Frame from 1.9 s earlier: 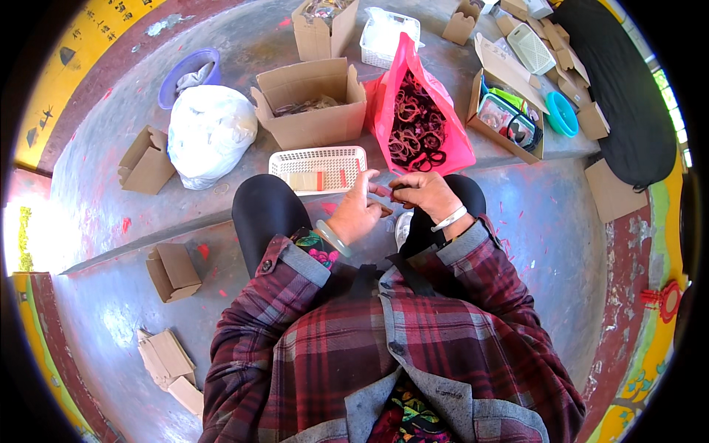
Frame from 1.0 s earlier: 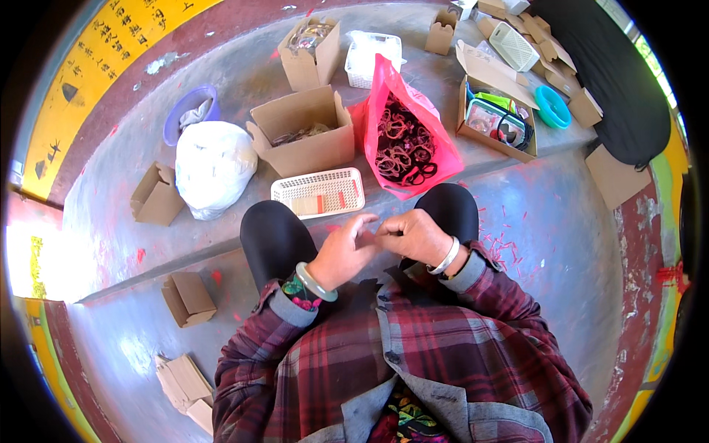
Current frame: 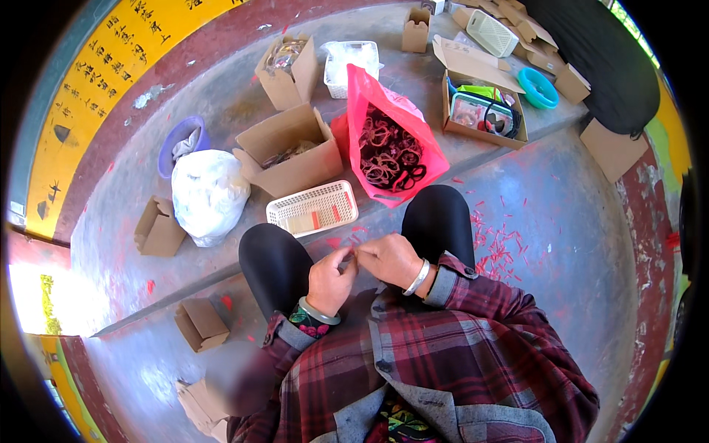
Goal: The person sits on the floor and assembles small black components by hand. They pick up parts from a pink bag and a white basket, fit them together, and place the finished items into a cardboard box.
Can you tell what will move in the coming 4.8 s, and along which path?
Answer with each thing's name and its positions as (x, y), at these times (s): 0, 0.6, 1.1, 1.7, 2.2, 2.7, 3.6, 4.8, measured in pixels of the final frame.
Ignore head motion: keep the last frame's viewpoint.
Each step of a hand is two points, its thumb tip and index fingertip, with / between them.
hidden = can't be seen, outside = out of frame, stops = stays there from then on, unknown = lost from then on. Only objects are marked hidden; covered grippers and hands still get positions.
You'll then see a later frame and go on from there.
small clear plastic bag with red seal strip: (350, 254) (353, 251) (351, 250) (339, 239) (344, 243) (351, 242) (342, 245) (344, 244)
brown hair tie with square black charm: hidden hidden hidden hidden (372, 247) (373, 250) (375, 255) (367, 261)
right hand: (360, 253)/(366, 257) (364, 250)/(367, 257) (360, 255)/(359, 254) (359, 252)/(360, 253) (362, 250)/(366, 248) (363, 249)/(373, 248) (375, 255)/(365, 244) (371, 259)/(372, 259)

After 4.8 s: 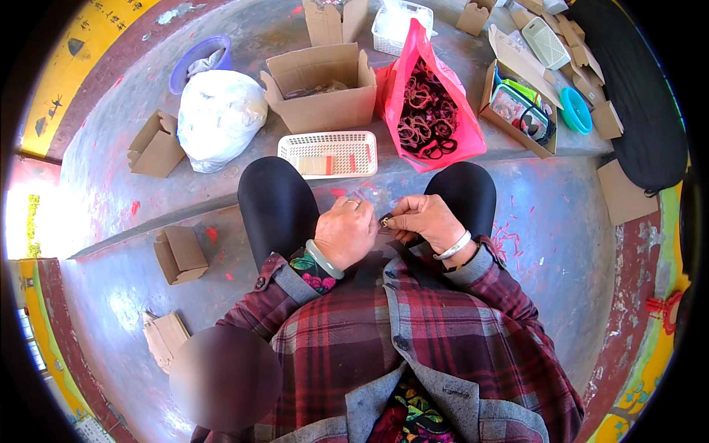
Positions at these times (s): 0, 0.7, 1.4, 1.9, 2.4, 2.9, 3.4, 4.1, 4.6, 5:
small clear plastic bag with red seal strip: (366, 197) (366, 198) (365, 200) (359, 191) (372, 208) (385, 224) (375, 187) (381, 193) (382, 192) (384, 197)
brown hair tie with square black charm: (387, 221) (384, 216) (386, 213) (388, 206) (397, 211) (394, 220) (382, 195) (386, 195) (385, 196) (388, 203)
left hand: (371, 215)/(364, 217) (376, 218)/(369, 218) (379, 216)/(374, 214) (382, 219)/(377, 217) (390, 216)/(383, 190) (397, 235)/(398, 225) (383, 202)/(390, 188) (387, 207)/(393, 201) (391, 214)/(397, 200) (395, 220)/(397, 210)
right hand: (392, 220)/(392, 220) (387, 220)/(390, 211) (391, 213)/(388, 215) (391, 211)/(389, 203) (404, 213)/(403, 208) (405, 226)/(405, 215) (398, 206)/(396, 205) (404, 201)/(404, 197) (401, 210)/(394, 203) (405, 224)/(395, 215)

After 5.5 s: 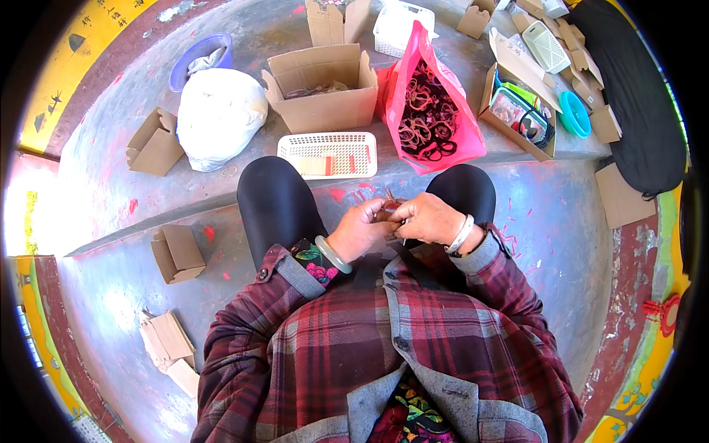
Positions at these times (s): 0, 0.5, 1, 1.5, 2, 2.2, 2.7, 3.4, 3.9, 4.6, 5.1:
small clear plastic bag with red seal strip: (387, 203) (400, 166) (365, 173) (365, 175) (359, 171) (360, 176) stops
brown hair tie with square black charm: (387, 209) (405, 165) (360, 172) (368, 178) (365, 175) (363, 176) (363, 173) (367, 184) (361, 175) (357, 172) (356, 171)
left hand: (396, 225)/(401, 201) (331, 164)/(351, 157) (342, 153)/(363, 144) (367, 169)/(376, 158) (368, 171)/(375, 159) (374, 177)/(378, 163) (373, 175)/(379, 163) (360, 167)/(368, 155) (371, 173)/(378, 163) (362, 167)/(374, 162) (356, 164)/(368, 158)
right hand: (398, 235)/(391, 225) (420, 162)/(418, 166) (376, 199)/(367, 185) (396, 213)/(372, 185) (396, 213)/(370, 185) (395, 215)/(372, 186) (397, 212)/(380, 186) (397, 214)/(374, 181) (397, 211)/(378, 185) (397, 207)/(378, 184) (389, 196)/(390, 184)

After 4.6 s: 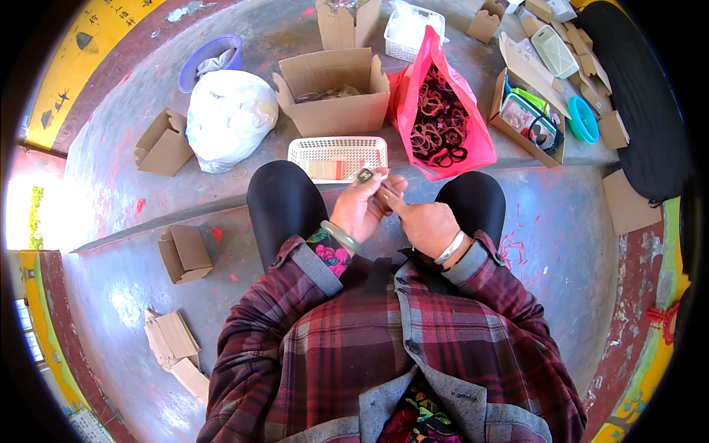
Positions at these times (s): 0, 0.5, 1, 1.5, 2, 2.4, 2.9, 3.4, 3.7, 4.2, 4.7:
left hand: (374, 173)/(386, 169) (368, 170)/(380, 164) (376, 174)/(386, 163) (382, 177)/(396, 167) (385, 179)/(399, 172) (378, 175)/(395, 168) (377, 174)/(397, 170) (371, 170)/(386, 161) (381, 177)/(398, 166) (384, 179)/(403, 171) (385, 180)/(403, 170)
right hand: (408, 213)/(390, 191) (401, 203)/(402, 191) (404, 201)/(405, 208) (403, 199)/(407, 209) (401, 196)/(403, 210) (404, 196)/(400, 201) (416, 200)/(410, 190) (417, 187)/(413, 191) (414, 188)/(410, 194) (409, 192)/(412, 204) (403, 194)/(397, 193)

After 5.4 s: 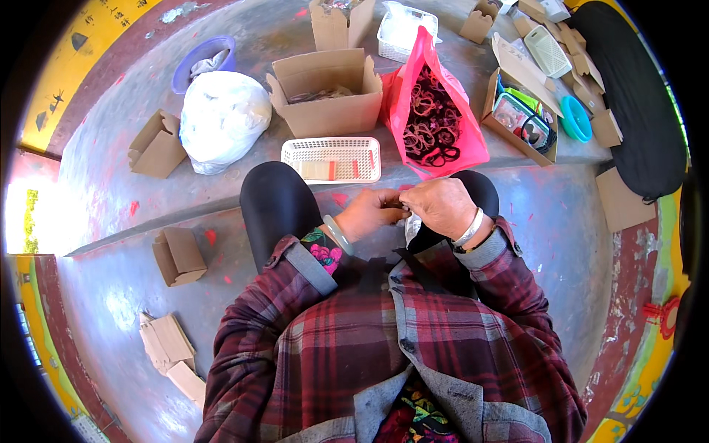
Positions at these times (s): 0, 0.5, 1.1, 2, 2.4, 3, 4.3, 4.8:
brown hair tie with square black charm: (384, 198) (392, 210) (392, 216) (394, 224) (392, 218) (387, 210) stops
left hand: (406, 209)/(411, 202) (397, 198)/(405, 190) (401, 204)/(410, 195) (406, 209)/(413, 202) (402, 203)/(409, 196) (389, 191)/(393, 187) stops
right hand: (413, 200)/(412, 198) (417, 192)/(413, 173) (415, 193)/(412, 183) (416, 204)/(415, 199) (413, 191)/(410, 191) (399, 190)/(402, 188) stops

